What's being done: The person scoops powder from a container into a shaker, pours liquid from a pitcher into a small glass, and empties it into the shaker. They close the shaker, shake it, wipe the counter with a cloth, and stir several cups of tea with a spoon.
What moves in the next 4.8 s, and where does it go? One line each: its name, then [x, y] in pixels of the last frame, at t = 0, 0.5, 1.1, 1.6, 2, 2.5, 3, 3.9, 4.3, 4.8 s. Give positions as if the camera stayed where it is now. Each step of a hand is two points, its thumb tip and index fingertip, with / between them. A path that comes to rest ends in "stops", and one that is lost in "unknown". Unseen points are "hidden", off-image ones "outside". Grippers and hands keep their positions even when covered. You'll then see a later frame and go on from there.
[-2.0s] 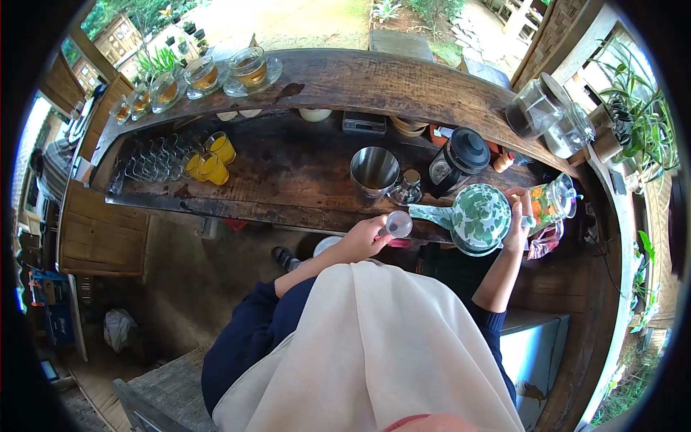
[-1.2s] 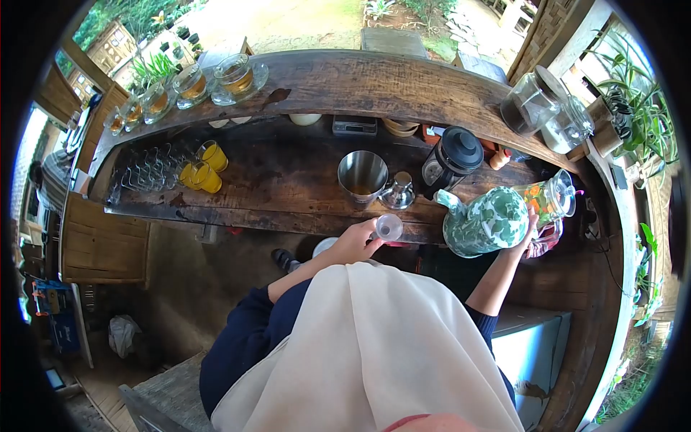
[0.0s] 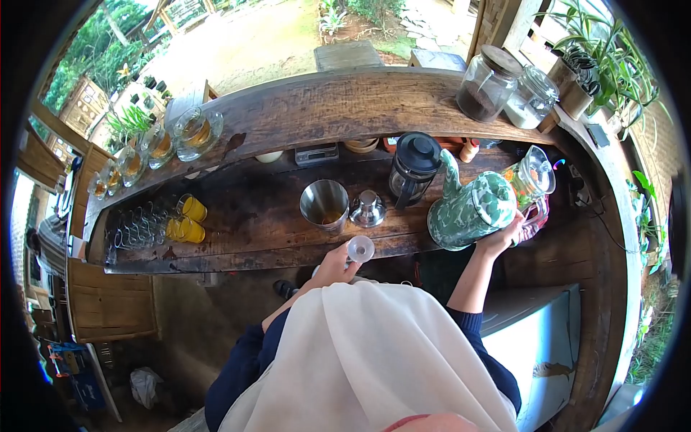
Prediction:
green and white marbled teapot: [471, 211] [472, 201] [471, 192] [470, 189] stops
right hand: [524, 220]/[507, 208] [517, 211]/[513, 208] [510, 202]/[511, 200] [514, 200]/[508, 188] [497, 197]/[505, 189] [427, 227]/[473, 213] [354, 280]/[378, 220] [355, 268]/[359, 234] [356, 267]/[358, 239] [355, 264]/[359, 241]

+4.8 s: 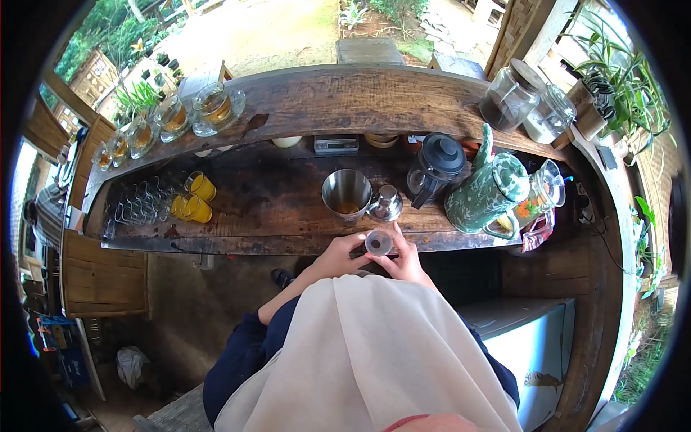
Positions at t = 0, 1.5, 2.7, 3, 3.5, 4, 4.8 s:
small clear measuring glass (jigger): [378, 244] [396, 200] [362, 168] [349, 165] [340, 161] [337, 162] [332, 164]
left hand: [372, 260]/[375, 237] [309, 207]/[312, 216] stops
right hand: [370, 257]/[376, 234] [381, 213]/[397, 185] [360, 186]/[364, 154] [348, 184]/[349, 153] [339, 180]/[339, 147] [339, 182]/[333, 148] [333, 183]/[327, 148]

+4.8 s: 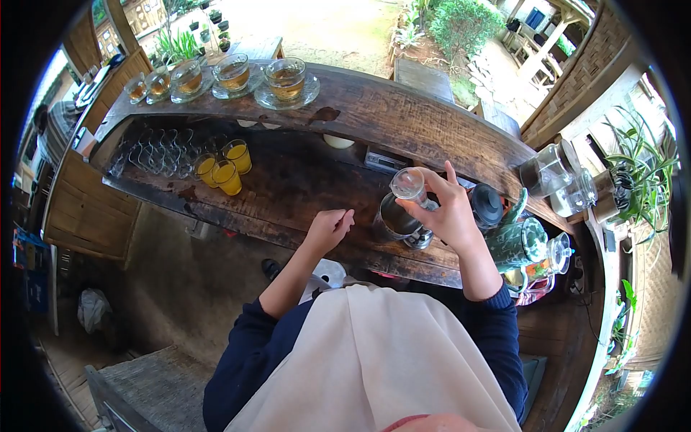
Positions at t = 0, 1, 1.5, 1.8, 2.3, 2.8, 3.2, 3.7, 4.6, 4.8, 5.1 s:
small clear measuring glass (jigger): [410, 187] [410, 187] [409, 188] [409, 189] [408, 189] [420, 196] [437, 188] [454, 189] [440, 263] stops
right hand: [403, 204]/[412, 172] [406, 204]/[411, 171] [407, 203]/[412, 172] [405, 205]/[411, 173] [406, 205]/[410, 173] [423, 207]/[416, 182] [431, 203]/[412, 190] [448, 201]/[457, 174] [428, 269]/[445, 254] [427, 272]/[447, 255] [493, 282]/[509, 277]

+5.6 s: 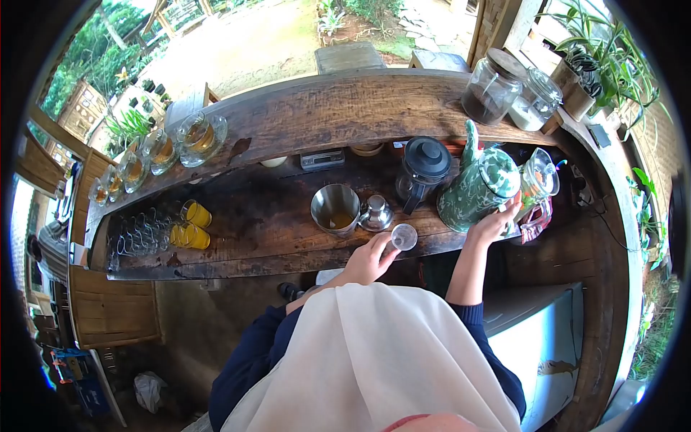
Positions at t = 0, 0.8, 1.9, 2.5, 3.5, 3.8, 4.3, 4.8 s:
green and white marbled teapot: [478, 191] [478, 196] [477, 217] [474, 239] [475, 248] [472, 246] [473, 243] [480, 245]
right hand: [520, 205]/[517, 190] [514, 204]/[514, 196] [529, 227]/[512, 207] [533, 237]/[518, 220] [522, 224]/[515, 212] [516, 223]/[514, 203] [516, 220]/[515, 197] [529, 225]/[520, 207]

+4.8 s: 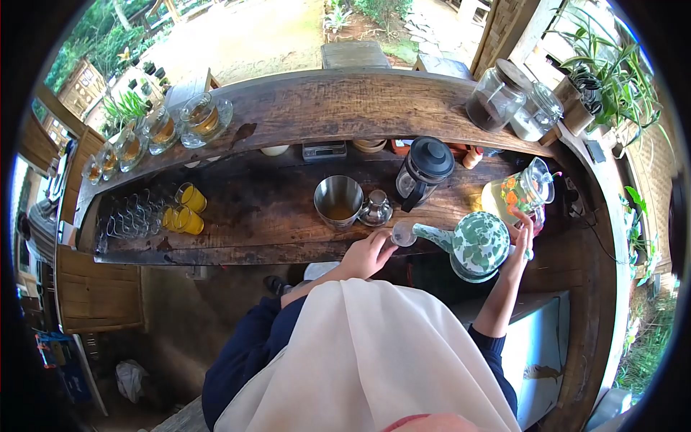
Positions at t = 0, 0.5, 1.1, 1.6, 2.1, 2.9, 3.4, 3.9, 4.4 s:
green and white marbled teapot: [478, 245] [480, 234] [479, 211] [475, 204] stops
small clear measuring glass (jigger): [402, 233] [402, 234] [401, 235] [401, 234] [403, 235] [388, 221] [365, 196] [363, 188] [361, 186]
left hand: [394, 248]/[390, 234] [394, 250]/[389, 234] [394, 250]/[390, 234] [394, 251]/[389, 234] [389, 252]/[390, 234] [327, 250]/[327, 254] [305, 226]/[301, 237] stops
right hand: [525, 228]/[517, 211] [534, 232]/[524, 216] [526, 224]/[523, 216] [515, 214]/[509, 205] [401, 250]/[427, 223] [378, 235]/[389, 215] [373, 211]/[376, 180] [375, 203]/[368, 173] [374, 199]/[364, 172]

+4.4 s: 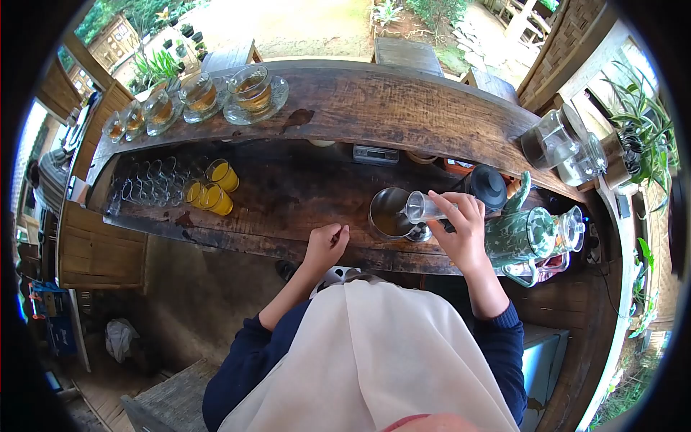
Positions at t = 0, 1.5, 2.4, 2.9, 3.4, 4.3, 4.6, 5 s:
small clear measuring glass (jigger): [428, 208] [427, 213] [477, 245] [476, 240] stops
steel shaker cup: [392, 214] [392, 214] [392, 214] [392, 214] [392, 214] [356, 210] [332, 207] [330, 209]
steel shaker lid: [420, 232] [420, 232] [420, 232] [420, 232] [420, 232] [414, 223] [411, 217] [407, 195]
left hand: [346, 228]/[340, 239] [347, 228]/[340, 239] [348, 228]/[342, 240] [348, 228]/[343, 240] [370, 244]/[354, 218] [361, 240]/[342, 190] [339, 239]/[317, 187] [333, 240]/[317, 194]
right hand: [433, 222]/[432, 194] [437, 221]/[428, 201] [462, 248]/[480, 240] [464, 244]/[479, 237] [467, 278]/[506, 269] [403, 232]/[426, 208] [402, 229]/[429, 209] [395, 215]/[443, 184]

